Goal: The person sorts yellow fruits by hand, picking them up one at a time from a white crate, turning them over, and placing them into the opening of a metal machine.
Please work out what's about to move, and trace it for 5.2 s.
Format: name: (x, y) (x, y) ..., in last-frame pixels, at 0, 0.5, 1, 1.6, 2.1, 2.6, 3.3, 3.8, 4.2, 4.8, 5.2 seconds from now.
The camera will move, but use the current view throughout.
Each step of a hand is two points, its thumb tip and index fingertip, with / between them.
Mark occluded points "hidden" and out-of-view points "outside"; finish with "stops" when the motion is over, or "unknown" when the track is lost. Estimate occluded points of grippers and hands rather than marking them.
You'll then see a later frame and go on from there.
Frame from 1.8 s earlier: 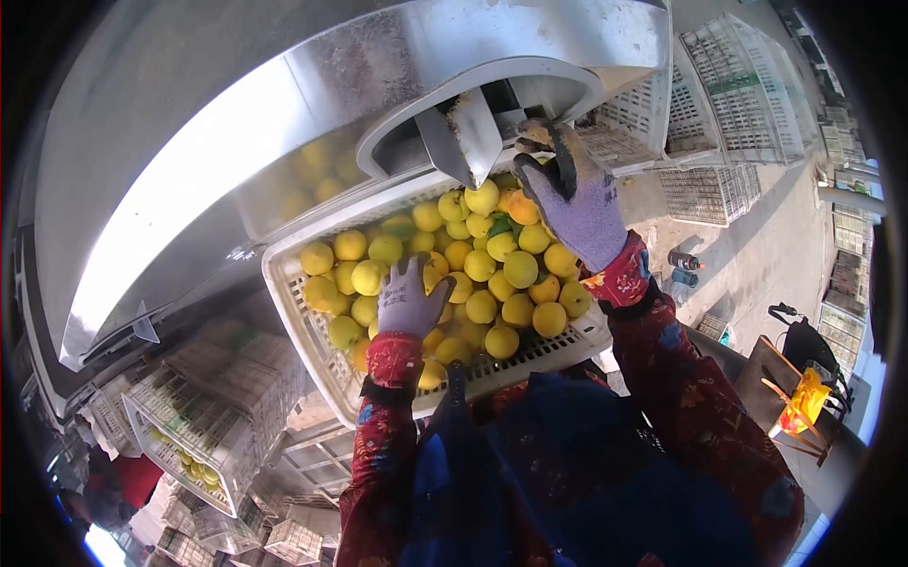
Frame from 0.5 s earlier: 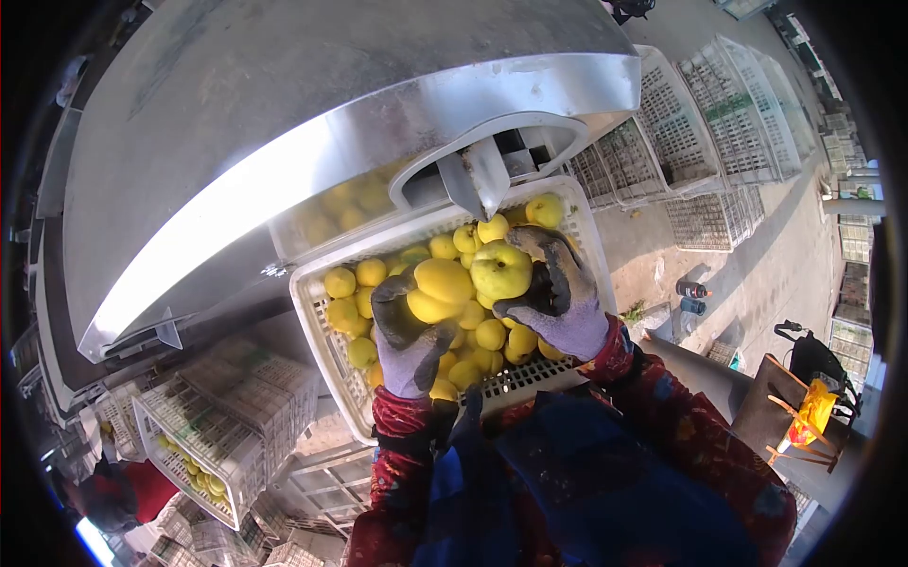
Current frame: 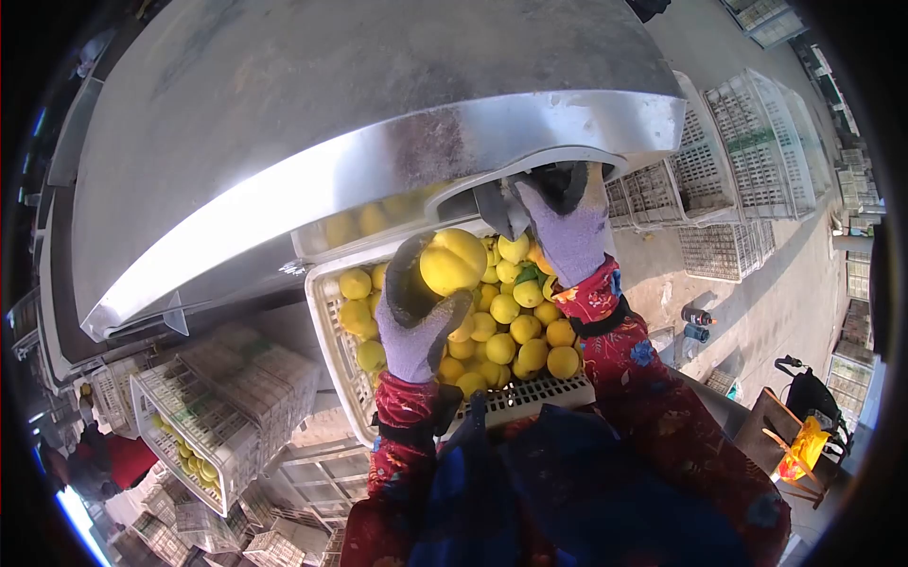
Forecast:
yellow fruit: (453, 262) (506, 183) hidden hidden hidden hidden hidden hidden hidden hidden hidden
yellow fruit: (459, 320) (463, 318) (432, 312) hidden hidden (448, 303) (466, 280) (471, 253) (506, 250) hidden hidden
yellow fruit: (563, 361) (563, 361) (567, 361) (563, 347) (522, 293) (520, 174) hidden hidden hidden hidden hidden
yellow fruit: hidden hidden hidden hidden (469, 332) (473, 277) (510, 204) hidden hidden hidden hidden
left hand: (461, 296)/(420, 239) (454, 286)/(438, 255) (432, 331)/(425, 292) (423, 319)/(432, 302) (486, 371)/(451, 304) (492, 316)/(449, 253) (449, 254)/(465, 237) (454, 271)/(453, 226) (495, 269)/(488, 224) (504, 342)/(493, 313) (535, 372)/(540, 337)
right hand: (513, 204)/(548, 162) (484, 194)/(525, 151) (571, 361)/(566, 324) (554, 377)/(555, 303) (512, 335)/(527, 256) (501, 188)/(534, 144) (496, 226)/(534, 183) (523, 274)/(555, 216) (498, 288)/(538, 224) (486, 179)/(534, 138) (563, 274)/(572, 241)

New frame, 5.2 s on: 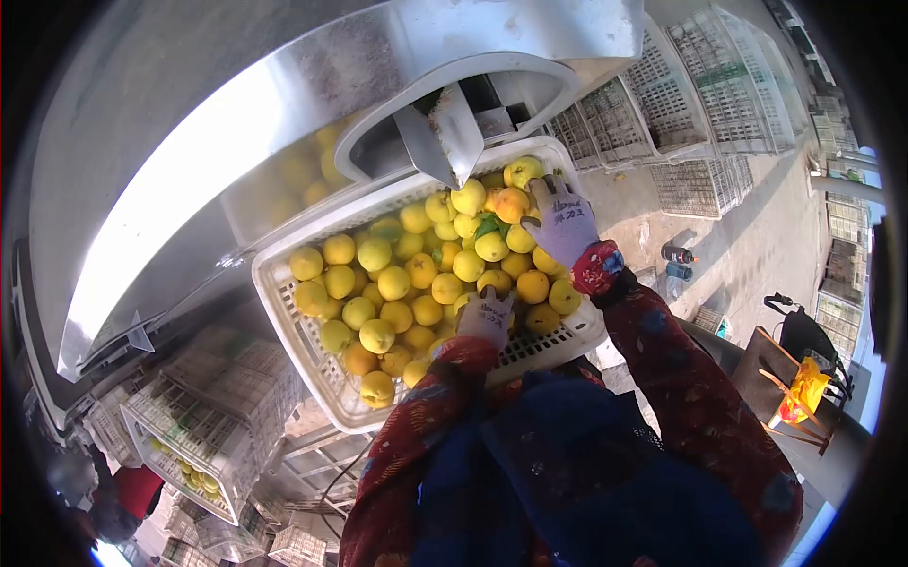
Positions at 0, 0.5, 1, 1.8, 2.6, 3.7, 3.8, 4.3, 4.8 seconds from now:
orange-blushed fruit: (512, 206) (494, 241) (474, 193) hidden hidden hidden hidden hidden hidden
yellow fruit: hidden (425, 305) (400, 277) (452, 137) hidden hidden hidden hidden hidden
orange-yellow fruit: hidden hidden hidden hidden (525, 229) (471, 218) (463, 182) hidden hidden
yellow fruit: hidden hidden hidden hidden hidden (405, 247) (392, 237) (394, 219) (452, 171)
left hand: (509, 330)/(510, 292) (424, 334)/(424, 268) (443, 316)/(384, 237) (411, 233)/(376, 189) (498, 294)/(500, 273) (370, 277)/(398, 222) (364, 267)/(389, 217) (425, 249)/(369, 188) (440, 219)/(400, 168)
right hand: (525, 221)/(531, 183) (499, 283)/(506, 213) (471, 235)/(509, 170) (440, 171)/(479, 114) (532, 234)/(524, 191) (457, 262)/(489, 173) (452, 225)/(487, 147) (444, 252)/(454, 155) (435, 213)/(486, 140)

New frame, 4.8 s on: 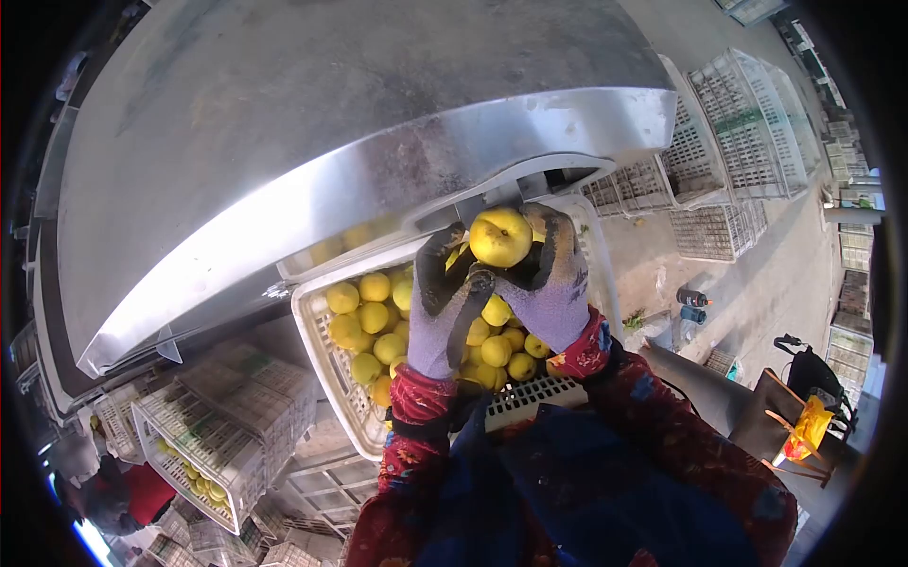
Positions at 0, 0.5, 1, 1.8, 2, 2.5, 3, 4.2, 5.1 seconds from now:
yellow fruit: hidden (521, 297) (511, 298) (501, 218) (501, 175) hidden hidden hidden hidden
yellow fruit: hidden hidden hidden (460, 315) (450, 308) (493, 198) hidden hidden hidden
orange-yellow fruit: hidden hidden hidden (481, 299) (485, 307) (458, 295) (488, 281) hidden hidden
yellow-green fruit: (540, 233) (540, 233) (540, 233) hidden hidden hidden hidden (530, 245) (493, 183)
left hand: (488, 281)/(454, 231) (461, 361)/(442, 328) (498, 368)/(495, 325) (443, 333)/(447, 293) (481, 334)/(454, 293) (445, 296)/(438, 264) (475, 297)/(458, 246) (506, 276)/(468, 260) (452, 308)/(408, 248)
right hand: (482, 273)/(530, 211) (496, 199)/(531, 159) (521, 304)/(507, 275) (497, 247)/(524, 188) (479, 200)/(515, 155) (483, 222)/(520, 172) (478, 323)/(518, 250) (538, 260)/(548, 216) (474, 197)/(506, 151)

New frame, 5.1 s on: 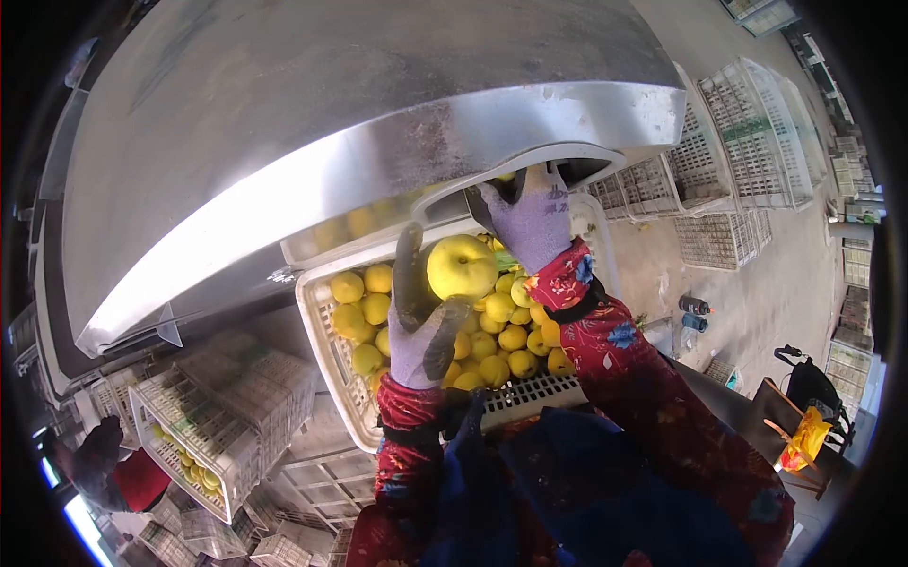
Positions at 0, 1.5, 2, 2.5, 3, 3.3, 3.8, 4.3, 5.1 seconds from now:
yellow fruit with leaves: hidden hidden (532, 287) (522, 242) hidden hidden hidden hidden hidden
yellow fruit: hidden hidden (480, 309) (457, 302) (464, 257) (499, 199) hidden hidden hidden
yellow fruit: hidden hidden hidden hidden hidden hidden hidden (507, 266) (502, 179)
yellow-green fruit: hidden hidden hidden hidden hidden hidden hidden (436, 299) (447, 280)
left hand: (461, 294)/(418, 234) (494, 271)/(460, 243) (487, 339)/(478, 281) (483, 339)/(437, 271) (490, 284)/(445, 225) (461, 273)/(435, 237) (445, 301)/(416, 273) (445, 306)/(436, 278) (422, 303)/(432, 245)
right hand: (485, 189)/(518, 144) (519, 271)/(538, 241) (562, 320)/(545, 267) (513, 277)/(548, 222) (490, 297)/(510, 229) (487, 221)/(524, 175) (540, 236)/(557, 216) (517, 289)/(514, 246) (472, 188)/(515, 145)

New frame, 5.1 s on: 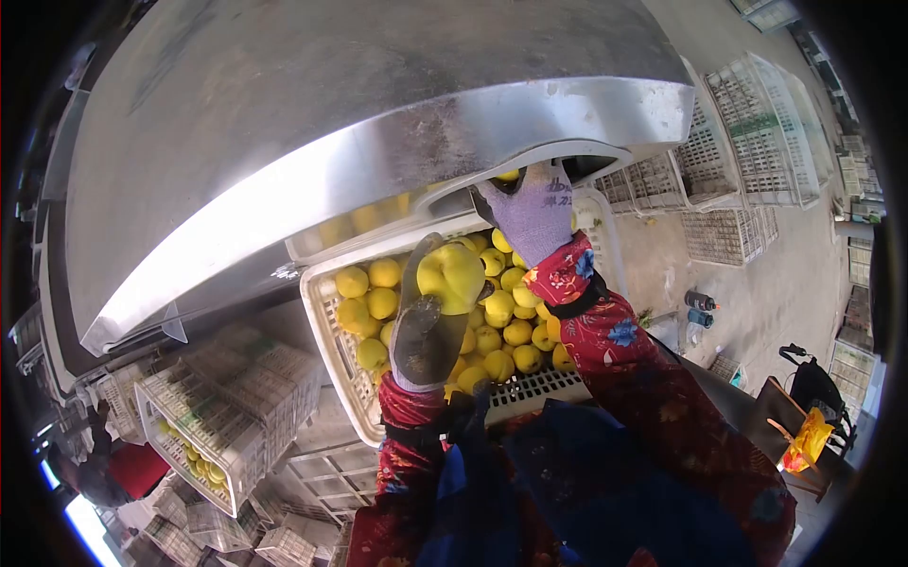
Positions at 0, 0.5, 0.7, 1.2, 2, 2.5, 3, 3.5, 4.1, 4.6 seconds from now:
yellow-green fruit: (450, 278) (500, 210) (510, 182) hidden hidden hidden hidden hidden hidden hidden
yellow fruit: hidden hidden hidden hidden (451, 309) (454, 274) (506, 232) hidden hidden hidden
yellow fruit: hidden hidden hidden hidden (470, 363) (463, 339) (488, 327) (469, 271) (508, 229) hidden
left hand: (425, 301)/(435, 241) (447, 258)/(445, 227) (383, 281)/(357, 270) (376, 288)/(341, 270) (413, 335)/(464, 286) (469, 319)/(426, 238) (483, 275)/(482, 247) (426, 256)/(451, 229) (493, 247)/(468, 216) (464, 320)/(442, 290)
right hand: (476, 184)/(520, 140) (492, 237)/(528, 181) (486, 188)/(522, 146) (526, 305)/(521, 276) (509, 330)/(526, 259) (510, 183)/(534, 145) (499, 277)/(536, 204) (486, 184)/(549, 137) (494, 264)/(540, 199) (516, 213)/(541, 190)

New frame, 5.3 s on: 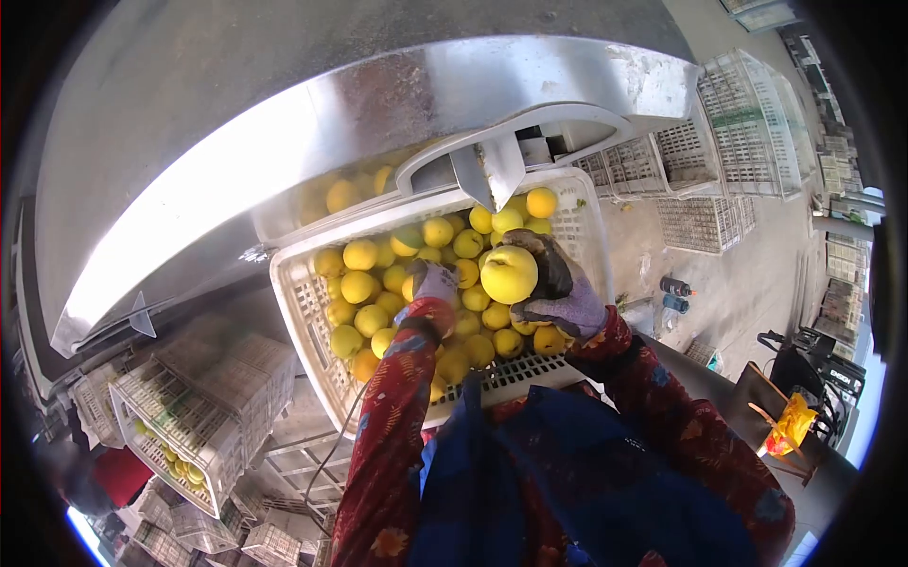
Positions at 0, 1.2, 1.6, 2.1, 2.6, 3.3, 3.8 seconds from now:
blemished golden fruit: hidden (499, 252) (495, 231) hidden hidden hidden hidden
blemished yellow fruit: hidden (448, 287) (447, 277) (431, 243) (503, 171) hidden hidden
left hand: (447, 303)/(447, 273) (485, 294)/(459, 233) (476, 252)/(465, 233) (422, 251)/(416, 200) (440, 236)/(445, 209) (384, 261)/(337, 248) (388, 289)/(405, 264)
right hand: (518, 310)/(512, 242) (491, 300)/(526, 216) (489, 288)/(528, 197) (467, 149)/(505, 116) (487, 206)/(530, 147) (474, 256)/(468, 233) (487, 256)/(477, 234)

